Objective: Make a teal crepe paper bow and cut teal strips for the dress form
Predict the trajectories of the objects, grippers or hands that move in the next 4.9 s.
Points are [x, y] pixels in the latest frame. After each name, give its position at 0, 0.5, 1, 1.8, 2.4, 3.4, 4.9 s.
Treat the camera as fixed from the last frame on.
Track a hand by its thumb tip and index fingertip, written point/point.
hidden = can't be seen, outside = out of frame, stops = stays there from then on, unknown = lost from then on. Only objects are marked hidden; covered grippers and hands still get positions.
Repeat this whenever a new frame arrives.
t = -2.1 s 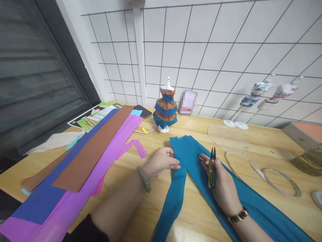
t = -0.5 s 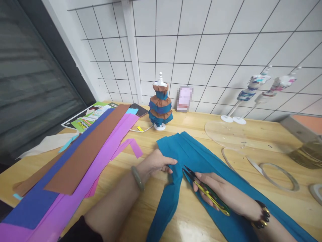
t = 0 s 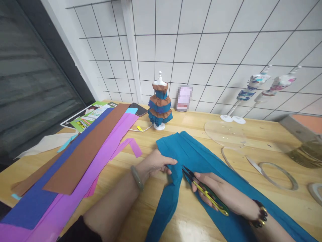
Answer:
yellow and green thread snips: [204, 190] [201, 187] [200, 186] stops
left hand: [180, 162]/[179, 154] [183, 166]/[182, 159] [183, 165]/[182, 161] [183, 166]/[182, 160] [184, 167]/[183, 161] [188, 171]/[186, 168] [180, 149]/[182, 146]

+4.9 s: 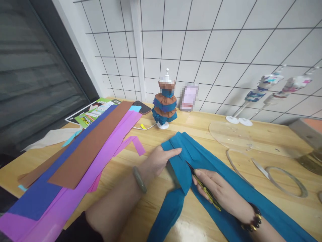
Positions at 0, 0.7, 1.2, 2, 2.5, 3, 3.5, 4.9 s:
yellow and green thread snips: [203, 187] [204, 187] [210, 189] [191, 163] [198, 172] [199, 173] [205, 172] [199, 169]
teal crepe paper strip: [176, 195] [176, 191] [173, 189] [173, 184] [171, 185] [171, 185] [171, 185] [175, 186]
left hand: [185, 149]/[187, 146] [185, 152]/[186, 147] [180, 146]/[180, 145] [175, 147]/[176, 147] [178, 152]/[178, 148] [179, 149]/[177, 147] [180, 146]/[180, 143] [183, 147]/[184, 146]
right hand: [194, 169]/[196, 187] [196, 169]/[196, 188] [203, 169]/[199, 187] [189, 149]/[182, 159] [190, 156]/[188, 173] [190, 157]/[188, 175] [195, 155]/[193, 174] [193, 154]/[185, 168]

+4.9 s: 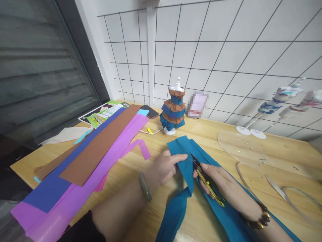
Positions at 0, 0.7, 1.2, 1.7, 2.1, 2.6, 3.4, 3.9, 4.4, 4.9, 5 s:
yellow and green thread snips: [207, 180] [207, 180] [207, 180] [207, 181] [205, 181] [202, 186] [227, 197] [201, 186] [200, 183] [197, 179] [197, 179]
left hand: [191, 155]/[192, 155] [191, 155]/[191, 155] [191, 156]/[191, 154] [192, 156]/[193, 154] [191, 153]/[191, 153] [186, 151]/[187, 146] [182, 148]/[181, 145] [181, 147]/[181, 143] [184, 149]/[184, 146] stops
right hand: [201, 164]/[192, 177] [200, 163]/[194, 179] [199, 162]/[195, 180] [200, 162]/[199, 182] [197, 164]/[198, 181] [194, 168]/[193, 186] [213, 172]/[214, 193] [195, 168]/[191, 186] [194, 164]/[189, 180] [192, 162]/[188, 177] [192, 161]/[188, 176]

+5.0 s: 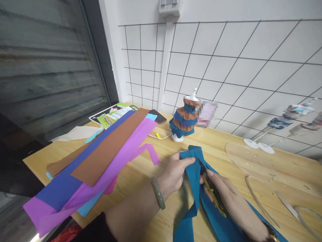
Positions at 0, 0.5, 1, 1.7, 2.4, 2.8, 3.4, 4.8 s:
yellow and green thread snips: [212, 189] [211, 190] [211, 190] [211, 190] [212, 188] [212, 186] [213, 188] [207, 184]
teal crepe paper strip: [195, 198] [195, 198] [195, 198] [197, 198] [197, 198] [195, 198] [189, 196] [186, 195]
left hand: [198, 158]/[196, 156] [199, 158]/[197, 154] [199, 158]/[198, 155] [199, 159]/[198, 157] [199, 159]/[200, 158] [201, 160]/[201, 160] [196, 156]/[196, 152] [197, 155]/[199, 157]

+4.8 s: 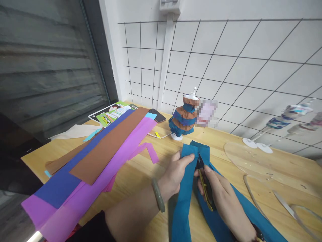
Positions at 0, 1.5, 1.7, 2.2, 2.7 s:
yellow and green thread snips: [205, 183] [202, 177] stops
right hand: [204, 166]/[196, 180] [203, 163]/[204, 183] [203, 162]/[203, 184] [203, 163]/[204, 184] [203, 162]/[205, 182]

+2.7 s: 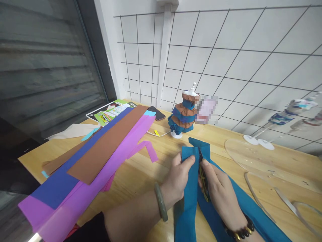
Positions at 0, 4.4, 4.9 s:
yellow and green thread snips: [203, 176] [106, 138] [125, 155]
large teal crepe paper sheet: [213, 219] [94, 162] [94, 164]
right hand: [203, 160]/[205, 181] [105, 139]/[108, 146] [125, 158]/[126, 150]

